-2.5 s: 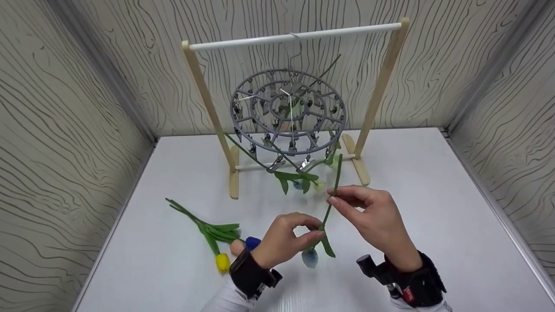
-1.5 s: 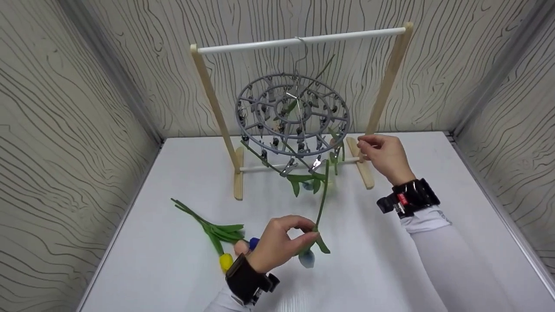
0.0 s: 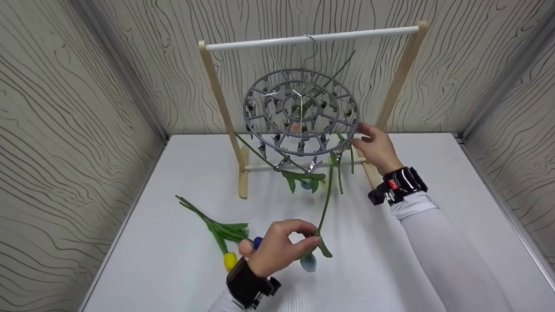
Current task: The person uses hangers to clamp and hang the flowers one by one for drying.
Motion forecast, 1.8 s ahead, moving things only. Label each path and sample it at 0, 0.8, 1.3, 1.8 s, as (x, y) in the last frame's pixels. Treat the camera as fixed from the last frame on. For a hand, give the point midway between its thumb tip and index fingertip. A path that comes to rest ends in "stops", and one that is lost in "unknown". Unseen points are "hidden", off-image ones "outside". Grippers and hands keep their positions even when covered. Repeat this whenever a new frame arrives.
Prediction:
right hand: (362, 140) (367, 149) (351, 152) (334, 169)

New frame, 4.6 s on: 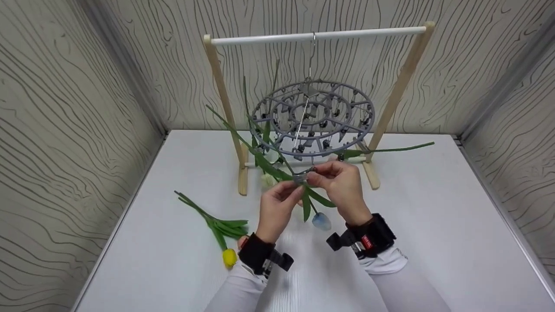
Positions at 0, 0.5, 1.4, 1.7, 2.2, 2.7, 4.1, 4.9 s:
light blue tulip: (299, 182) (301, 182) (297, 177) (296, 174) (295, 174) (294, 170) (306, 170) (306, 170)
left hand: (310, 193) (311, 194) (301, 198) (291, 201) (284, 203) (281, 202) (231, 213) (214, 228)
right hand: (316, 180) (316, 176) (315, 177) (316, 176) (319, 174) (320, 174) (349, 222) (362, 230)

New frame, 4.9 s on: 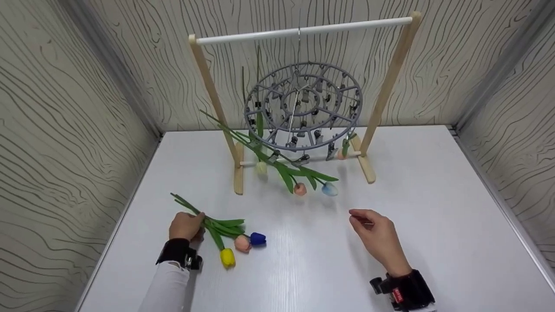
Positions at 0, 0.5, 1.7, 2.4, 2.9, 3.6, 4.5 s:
yellow tulip: (204, 220) (203, 220) (235, 199) (312, 215) (321, 216) (323, 214) (317, 210)
left hand: (210, 227) (210, 228) (246, 203) (322, 225) (331, 230) (330, 227) (326, 224)
right hand: (356, 223) (359, 225) (355, 223) (330, 201) (327, 206) (328, 204) (348, 160)

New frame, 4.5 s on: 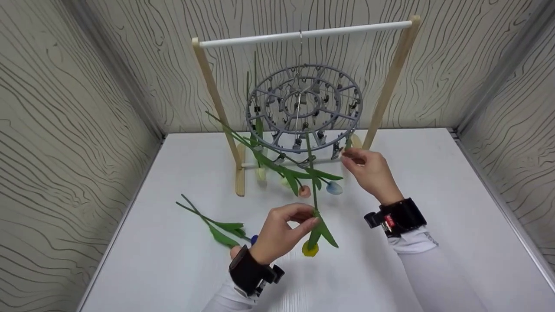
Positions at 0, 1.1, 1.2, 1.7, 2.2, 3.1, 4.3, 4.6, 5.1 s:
yellow tulip: (317, 211) (306, 209) (305, 209) (296, 207) (282, 199) (282, 188) (284, 183) (284, 181) (283, 174)
left hand: (326, 225) (318, 222) (317, 222) (309, 221) (294, 211) (293, 198) (297, 194) (296, 195) (289, 200)
right hand: (349, 162) (335, 169) (334, 170) (323, 178) (308, 180) (297, 181) (296, 177) stops

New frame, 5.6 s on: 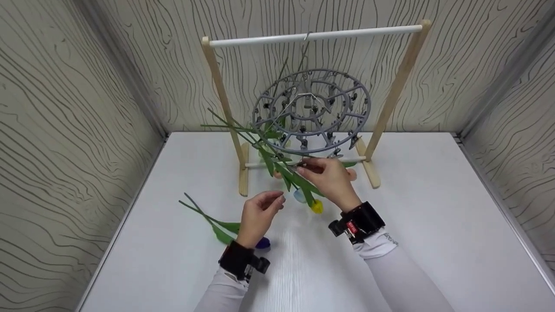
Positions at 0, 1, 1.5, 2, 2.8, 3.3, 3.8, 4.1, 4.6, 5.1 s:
yellow tulip: (291, 172) (300, 170) (326, 168) stops
pink tulip: (210, 222) (210, 222) (210, 222) (210, 222) (210, 222) (215, 224) (217, 219) (223, 210) (268, 205) (307, 212)
left hand: (291, 203) (288, 204) (284, 203) (258, 203) (216, 220) (218, 227) (224, 223) (232, 213) (277, 214) (318, 223)
right hand: (305, 173) (315, 172) (325, 175) (336, 191) (355, 227) (361, 235) (363, 239) (363, 237) (362, 232) (357, 223)

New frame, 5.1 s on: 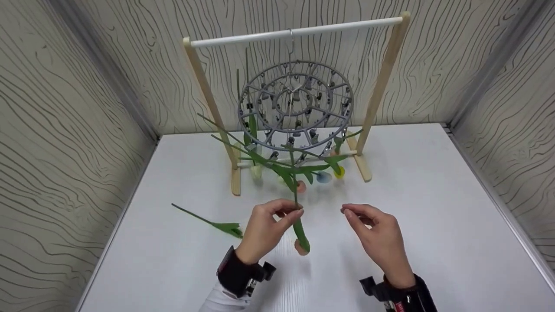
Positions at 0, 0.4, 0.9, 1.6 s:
pink tulip: (297, 208) (312, 213) (318, 213) (317, 214)
left hand: (310, 219) (323, 225) stops
right hand: (349, 217) (336, 211) (325, 206) (358, 168)

